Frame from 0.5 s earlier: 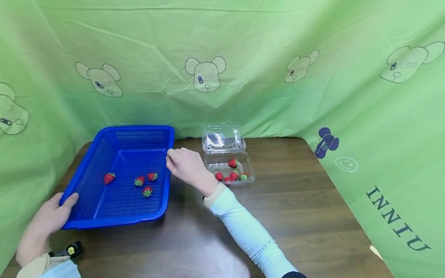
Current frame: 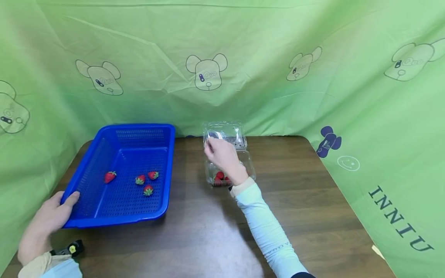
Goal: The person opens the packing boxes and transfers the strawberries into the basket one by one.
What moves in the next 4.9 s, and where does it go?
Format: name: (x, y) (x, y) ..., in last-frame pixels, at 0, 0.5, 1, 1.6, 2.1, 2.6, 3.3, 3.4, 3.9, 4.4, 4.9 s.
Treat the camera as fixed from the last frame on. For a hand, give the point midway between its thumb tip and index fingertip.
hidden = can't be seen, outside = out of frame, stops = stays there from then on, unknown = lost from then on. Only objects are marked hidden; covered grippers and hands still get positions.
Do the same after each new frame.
red strawberry: hidden hidden hidden (232, 162) (231, 159) (224, 154) (192, 150) (186, 150) (158, 160) (139, 166) (130, 178)
right hand: (212, 148) (230, 155) (235, 160) (239, 164) (238, 162) (230, 158) (198, 154) (191, 153) (161, 162) (145, 171) (135, 182)

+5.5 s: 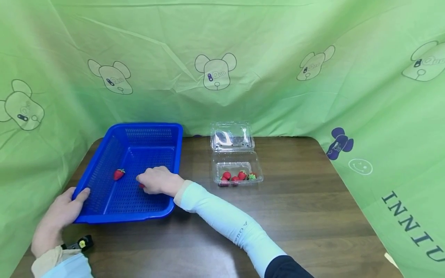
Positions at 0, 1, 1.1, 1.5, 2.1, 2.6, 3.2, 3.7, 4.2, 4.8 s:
red strawberry: (227, 175) (227, 175) (227, 175) (227, 175) (227, 175) (227, 175) (226, 175) (228, 165) (214, 150) (187, 151)
right hand: (144, 189) (148, 168) (153, 167) (178, 160) (210, 159) (229, 172) (231, 178) (232, 168) (218, 152) (190, 152)

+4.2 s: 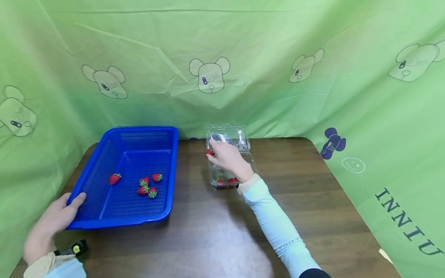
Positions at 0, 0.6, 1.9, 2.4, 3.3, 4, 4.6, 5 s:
red strawberry: (210, 152) (183, 153) (143, 167) (146, 178) (150, 181) stops
right hand: (214, 154) (186, 154) (145, 171) (149, 180) (153, 163) (193, 153) (232, 164) (241, 172)

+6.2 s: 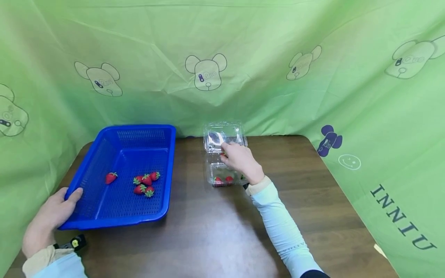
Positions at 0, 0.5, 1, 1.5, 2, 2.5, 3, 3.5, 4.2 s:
red strawberry: (224, 154) (187, 138) (156, 140) (145, 157) (149, 161) (153, 165) (156, 168) stops
right hand: (228, 156) (189, 138) (157, 142) (147, 158) (151, 166) (148, 159) (153, 148) (182, 141) (223, 157)

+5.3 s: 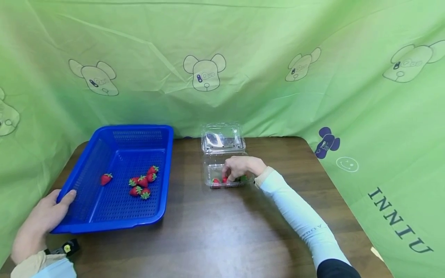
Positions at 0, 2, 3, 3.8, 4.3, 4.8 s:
red strawberry: (226, 180) (138, 153) (139, 173) stops
right hand: (231, 183) (139, 157) (143, 174) (164, 146) (209, 142) (245, 160)

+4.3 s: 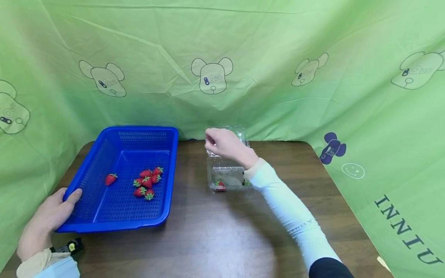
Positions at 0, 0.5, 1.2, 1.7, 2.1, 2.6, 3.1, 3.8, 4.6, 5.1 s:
red strawberry: (247, 182) (247, 182) (246, 182) (243, 179) (235, 170) (226, 157) (194, 146) (146, 170) hidden hidden
right hand: (215, 144) (250, 163) (253, 181) (248, 178) (242, 171) (231, 158) (200, 148) (154, 174) (148, 189) (147, 181)

